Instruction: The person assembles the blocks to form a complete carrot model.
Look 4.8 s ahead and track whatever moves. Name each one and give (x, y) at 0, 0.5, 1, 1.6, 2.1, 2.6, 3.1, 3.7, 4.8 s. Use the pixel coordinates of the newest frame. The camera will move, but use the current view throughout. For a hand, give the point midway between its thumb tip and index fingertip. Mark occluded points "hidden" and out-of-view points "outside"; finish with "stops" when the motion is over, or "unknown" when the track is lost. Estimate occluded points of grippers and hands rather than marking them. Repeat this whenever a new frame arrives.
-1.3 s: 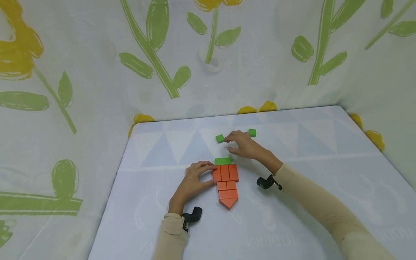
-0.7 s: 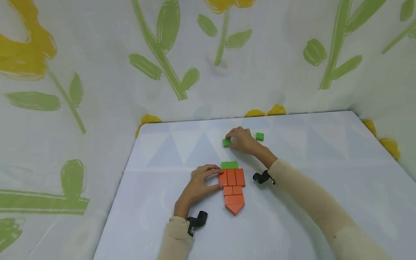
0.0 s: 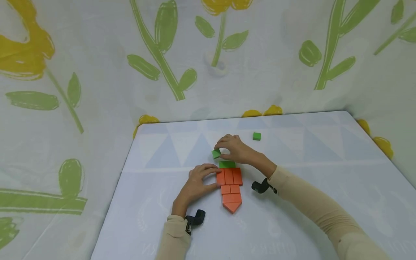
small green square block: (257, 136) (257, 136) (257, 136) (257, 136) (258, 136) (256, 137) (253, 141) (248, 148) (239, 156)
right hand: (216, 154) (215, 159) (218, 158) (245, 138) (259, 137) (258, 138) (255, 142) (249, 148) (240, 158)

